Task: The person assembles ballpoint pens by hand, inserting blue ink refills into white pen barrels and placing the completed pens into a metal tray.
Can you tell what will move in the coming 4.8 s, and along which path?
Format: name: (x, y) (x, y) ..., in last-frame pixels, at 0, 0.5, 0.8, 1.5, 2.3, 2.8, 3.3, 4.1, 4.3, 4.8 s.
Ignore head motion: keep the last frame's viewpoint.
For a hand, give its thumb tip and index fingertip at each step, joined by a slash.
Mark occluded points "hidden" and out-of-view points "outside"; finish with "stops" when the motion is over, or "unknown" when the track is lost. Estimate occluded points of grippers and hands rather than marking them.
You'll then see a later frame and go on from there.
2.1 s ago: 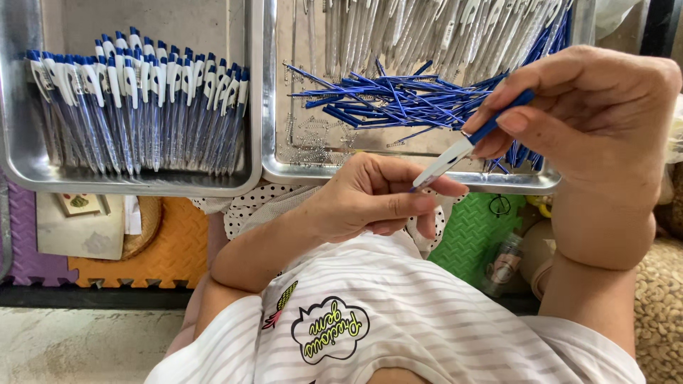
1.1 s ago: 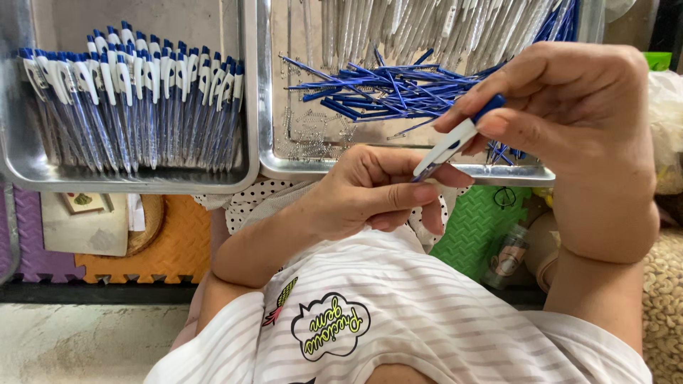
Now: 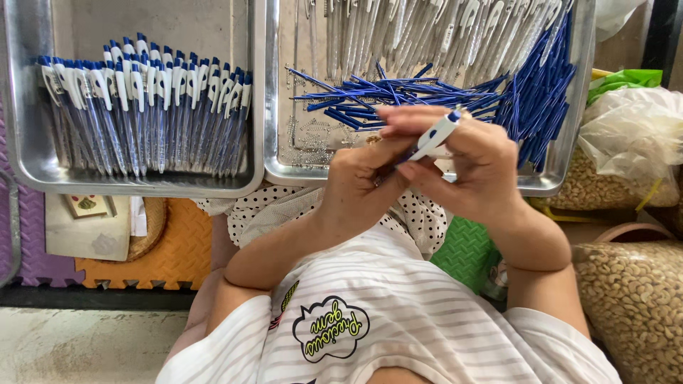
clear pen barrel with white clip: (418, 151) (402, 136) (395, 133) (380, 115) (37, 95) (55, 107) hidden hidden hidden hidden
blue pen plunger: (454, 116) (429, 88) (416, 90) (397, 66) (12, 54) hidden hidden hidden hidden hidden
thin blue ink refill: hidden hidden hidden hidden hidden hidden (419, 131) (477, 106) (498, 132) (483, 130)
left hand: (416, 164)/(428, 148) (413, 148)/(427, 125) (407, 145)/(415, 120) (381, 130)/(393, 113) (36, 93)/(23, 81) (56, 109)/(48, 95) (296, 149)/(297, 141) (294, 146)/(300, 130) (292, 101)/(301, 90) (285, 77)/(302, 61)
right hand: (398, 161)/(394, 126) (481, 67)/(377, 88) (416, 75)/(346, 59) (362, 124)/(346, 103) (467, 135)/(461, 128) (452, 136)/(450, 130) (425, 132)/(430, 119) (498, 124)/(498, 120) (509, 132)/(507, 132) (507, 128)/(506, 130)

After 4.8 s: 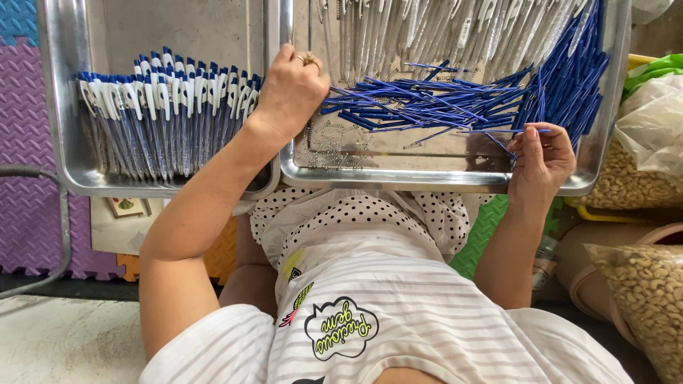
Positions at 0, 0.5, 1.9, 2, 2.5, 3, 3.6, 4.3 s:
thin blue ink refill: (504, 131) (499, 131) (494, 138) (475, 160) (451, 171) (414, 169) (495, 149) (480, 146)
small metal spring: hidden hidden hidden (377, 169) (375, 187) hidden hidden hidden
clear pen barrel with white clip: hidden hidden hidden hidden hidden hidden (324, 10) (354, 34)
left hand: (302, 84)/(317, 68) (310, 78)/(323, 72) (354, 143)/(361, 137) (369, 173)/(375, 164) (376, 194)/(373, 183) (384, 187)/(395, 179) (318, 7)/outside (351, 26)/outside
right hand: (530, 128)/(529, 130) (526, 127)/(525, 127) (525, 133)/(518, 134) (513, 152)/(505, 150) (493, 167)/(487, 161) (439, 167)/(431, 161) (513, 136)/(504, 131) (500, 136)/(493, 130)

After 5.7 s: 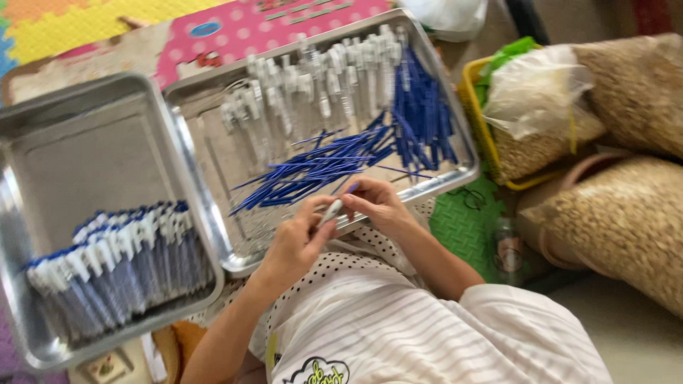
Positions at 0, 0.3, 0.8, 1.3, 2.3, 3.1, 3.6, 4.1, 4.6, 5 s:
clear pen barrel with white clip: (327, 217) (332, 216) (316, 237) (217, 326) (263, 291) (299, 263) (297, 258) (304, 255) (312, 249) (315, 249)
blue pen plunger: hidden hidden hidden hidden (413, 159) (332, 233) (327, 234) (313, 210) (313, 209) (327, 207)
left hand: (335, 226)/(339, 200) (337, 227)/(338, 207) (324, 242)/(320, 225) (226, 330)/(193, 325) (264, 298)/(245, 283) (326, 259)/(305, 233) (322, 254)/(306, 230) (314, 257)/(317, 233) (315, 259)/(330, 231) (320, 260)/(322, 224)
right hand: (343, 198)/(339, 197) (350, 193)/(344, 188) (335, 245)/(328, 220) (422, 155)/(418, 152) (414, 157)/(414, 154) (328, 244)/(324, 240) (334, 230)/(334, 221) (322, 203)/(326, 185) (313, 203)/(318, 187) (325, 203)/(331, 186)

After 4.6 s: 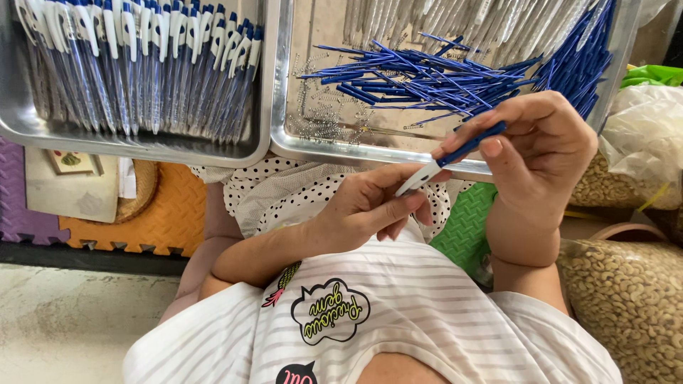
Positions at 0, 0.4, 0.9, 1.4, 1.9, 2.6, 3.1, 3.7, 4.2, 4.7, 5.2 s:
clear pen barrel with white clip: (412, 183) (422, 187) (424, 189) (427, 189) (432, 182) (427, 174) (429, 175) (417, 157) (412, 158) (406, 160) (406, 151)
blue pen plunger: (471, 144) (481, 150) (482, 150) (480, 153) (481, 147) (465, 130) (461, 136) (445, 121) (445, 116) (440, 117) (435, 118)
left hand: (417, 199)/(442, 174) (423, 204)/(447, 163) (431, 209)/(463, 182) (432, 210)/(467, 187) (431, 210)/(465, 207) (435, 204)/(464, 197) (436, 203)/(457, 195) (419, 177)/(434, 162) (426, 187)/(450, 185) (420, 184)/(444, 187) (410, 174)/(425, 176)
right hand: (485, 138)/(494, 120) (491, 147)/(501, 127) (491, 149)/(488, 133) (483, 155)/(477, 146) (481, 155)/(470, 137) (464, 153)/(477, 125) (468, 152)/(467, 140) (403, 170)/(420, 109) (467, 92)/(363, 148) (408, 163)/(441, 114) (385, 158)/(366, 124)

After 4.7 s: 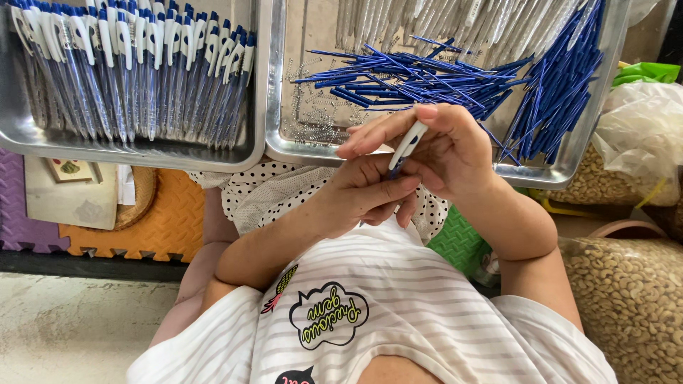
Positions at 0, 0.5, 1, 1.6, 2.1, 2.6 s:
clear pen barrel with white clip: (398, 160) (398, 150) (395, 145) (321, 119) (151, 52) hidden
blue pen plunger: (430, 116) (425, 117) (424, 107) (326, 63) hidden hidden
left hand: (413, 183)/(437, 185) (402, 173)/(418, 175) (401, 172)/(420, 170) (324, 126)/(351, 133) (172, 69)/(155, 41) (179, 87)/(158, 61)
right hand: (398, 162)/(426, 113) (376, 157)/(357, 125) (378, 153)/(351, 117) (502, 127)/(469, 101) (468, 138)/(453, 125) (455, 131)/(451, 126)

